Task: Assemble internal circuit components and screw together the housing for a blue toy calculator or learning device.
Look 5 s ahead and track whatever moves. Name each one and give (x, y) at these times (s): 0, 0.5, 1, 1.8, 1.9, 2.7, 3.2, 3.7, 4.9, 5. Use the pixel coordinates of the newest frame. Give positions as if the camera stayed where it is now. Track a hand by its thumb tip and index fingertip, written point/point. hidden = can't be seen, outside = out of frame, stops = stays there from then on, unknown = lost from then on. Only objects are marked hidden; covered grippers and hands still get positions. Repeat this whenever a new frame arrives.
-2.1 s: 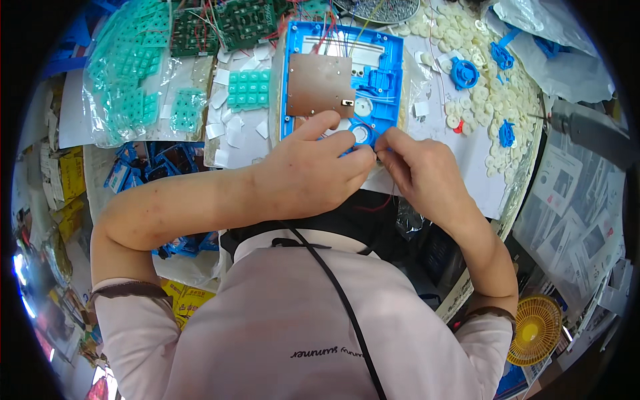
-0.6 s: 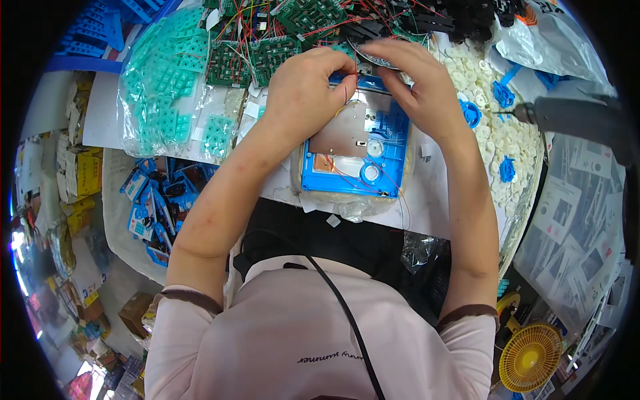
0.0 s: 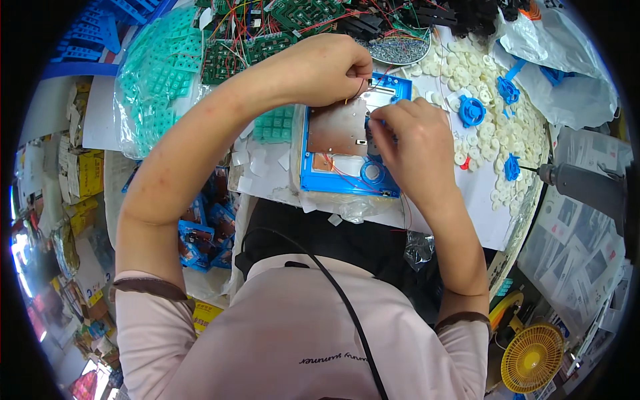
left hand: (359, 88)/(353, 80) (361, 97)/(359, 87) (363, 91)/(362, 84) (360, 108)/(359, 99) (365, 106)/(367, 95) (370, 113)/(371, 102) (363, 93)/(365, 87) (363, 98)/(360, 91) (363, 91)/(363, 85) (365, 93)/(364, 86)
right hand: (377, 123)/(382, 120) (374, 134)/(369, 113) (367, 135)/(363, 111) (376, 140)/(380, 139) (376, 139)/(380, 138) (379, 138)/(383, 135) (389, 117)/(391, 110) (379, 118)/(385, 110) (382, 141)/(376, 110) (382, 141)/(376, 110)

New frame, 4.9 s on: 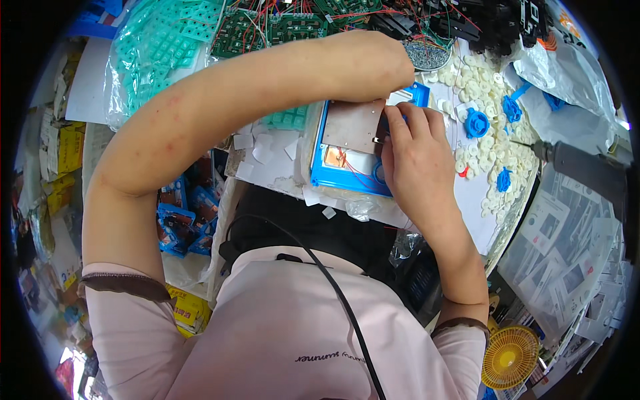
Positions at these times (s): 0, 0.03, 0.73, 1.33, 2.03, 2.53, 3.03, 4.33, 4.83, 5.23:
black plastic card slot: hidden hidden hidden hidden hidden hidden hidden (513, 176) (368, 130) (375, 132)
left hand: (380, 89)/(380, 83) (382, 91)/(381, 84) (347, 20)/(365, 53) (362, 80)/(366, 72) (366, 98)/(364, 90) (365, 107)/(365, 98) (369, 113)/(377, 105) (350, 106)/(351, 99) (349, 92)/(350, 85) (356, 100)/(358, 91)
right hand: (392, 141)/(392, 110) (393, 142)/(392, 110) (393, 111)/(394, 92) (377, 89)/(381, 84) (390, 102)/(398, 98) (390, 113)/(398, 104) (412, 141)/(414, 107) (526, 194)/(531, 178) (401, 131)/(402, 109) (373, 138)/(386, 77)

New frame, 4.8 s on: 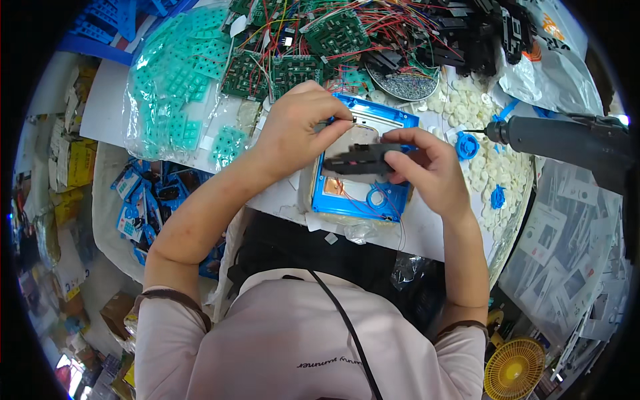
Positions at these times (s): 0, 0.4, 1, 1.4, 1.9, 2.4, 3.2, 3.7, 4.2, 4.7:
black plastic card slot: (362, 160) (367, 162) (369, 161) (376, 165) (377, 167) (364, 170) (364, 161) stops
gray electric screwdriver: (565, 139) (565, 139) (565, 139) (565, 139) (565, 139) (565, 139) (565, 139) (565, 139) (535, 178) (514, 153)
left hand: (343, 126)/(344, 119) (349, 134)/(351, 126) (348, 144)/(348, 137) (353, 149)/(355, 137) (344, 158)/(351, 144) (357, 141)/(340, 139) (406, 93)/(408, 93) (426, 98)/(425, 94) (363, 161)/(373, 150) (348, 178)/(351, 140)
right hand: (392, 159)/(392, 138) (365, 167)/(374, 112) (392, 175)/(396, 142) (392, 177)/(395, 143) (384, 181)/(378, 144) (385, 182)/(369, 143) (383, 183)/(389, 138) (586, 186)/(594, 139) (526, 209)/(540, 116) (444, 141)/(455, 72)

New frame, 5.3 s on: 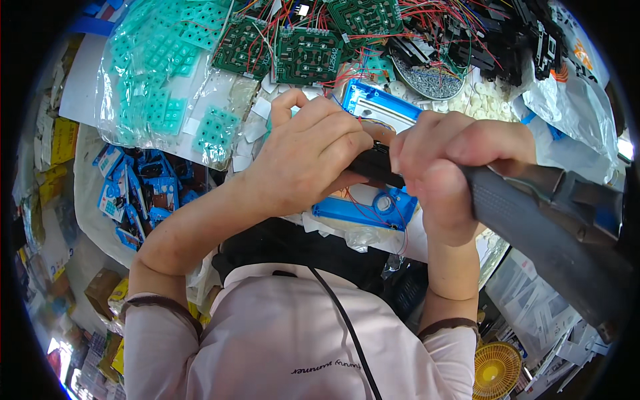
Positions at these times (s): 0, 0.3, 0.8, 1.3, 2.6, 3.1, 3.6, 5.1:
blue housing with brown circuit board and wires: (372, 178) (372, 178) (372, 178) (387, 161) (398, 174) (398, 174) (398, 174) (407, 238)
black plastic card slot: (374, 165) (374, 165) (386, 164) (399, 120) (409, 119) (409, 119) (409, 119) (416, 233)
gray electric screwdriver: (525, 220) (525, 208) (580, 190) (580, 190) (567, 187) (575, 189) (582, 264) (600, 221)
left hand: (357, 180)/(365, 146) (356, 179)/(363, 146) (357, 178)/(372, 143) (362, 154)/(359, 93) (428, 84)/(425, 83) (454, 83)/(447, 78) (406, 160)/(417, 160) (373, 202)/(424, 159)
right hand: (410, 180)/(457, 143) (433, 214)/(479, 99) (399, 191)/(424, 162) (427, 107)/(427, 115) (597, 217)/(582, 118) (553, 165)/(569, 129) (569, 268)/(592, 229) (598, 184)/(601, 163)

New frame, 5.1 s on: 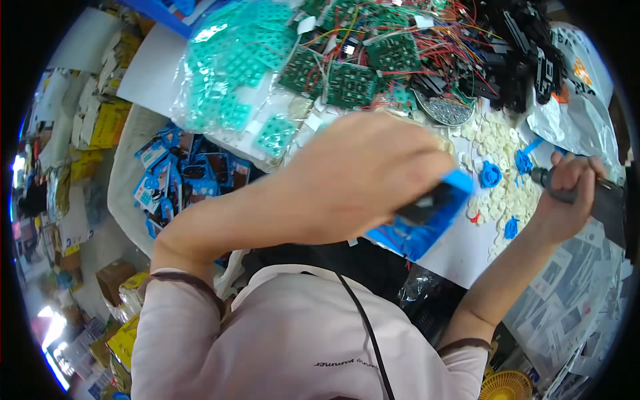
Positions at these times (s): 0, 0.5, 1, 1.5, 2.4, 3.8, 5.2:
blue housing with brown circuit board and wires: (420, 218) (161, 185) hidden hidden hidden hidden hidden
gray electric screwdriver: (585, 190) (585, 193) (580, 230) stops
round blue button piece: hidden hidden hidden hidden hidden (413, 208) (410, 188)
left hand: (394, 193)/(431, 156) (185, 201)/(179, 171) (348, 223)/(358, 209) (371, 225)/(381, 215) (338, 206)/(348, 202) (380, 230)/(383, 214) outside
right hand: (588, 173)/(588, 152) (564, 165)/(571, 151) (576, 200)/(564, 155) (532, 67)/(532, 60) (555, 146)/(559, 137) (425, 203)/(434, 201) (464, 214)/(465, 207)

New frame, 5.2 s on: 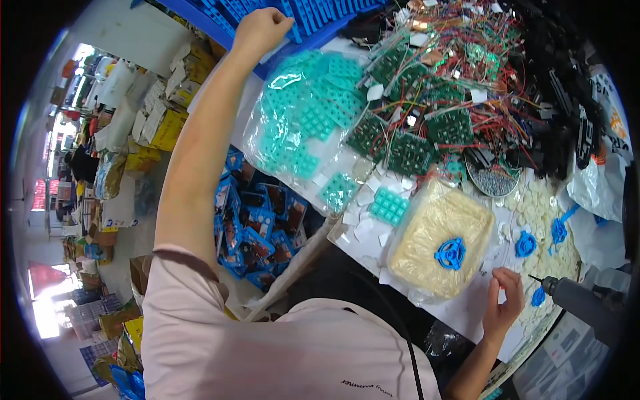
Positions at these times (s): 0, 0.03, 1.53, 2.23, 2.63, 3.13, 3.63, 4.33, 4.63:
empty blue housing shell: hidden hidden (401, 226) (439, 219) (471, 257) (506, 250) stops
translucent bin of white faceplates: (565, 362) (565, 362) (565, 362) (565, 362) (575, 345) stops
left hand: (299, 23)/(283, 26) (299, 17)/(281, 22) (353, 188)/(365, 165) (432, 186)/(443, 155) (451, 244)/(483, 216) (519, 334)/(530, 326) (568, 289)/(584, 269) (581, 265)/(585, 264) (576, 269)/(579, 265)
right hand: (495, 281)/(496, 274) (494, 281)/(496, 274) (575, 282)/(581, 277) outside unknown

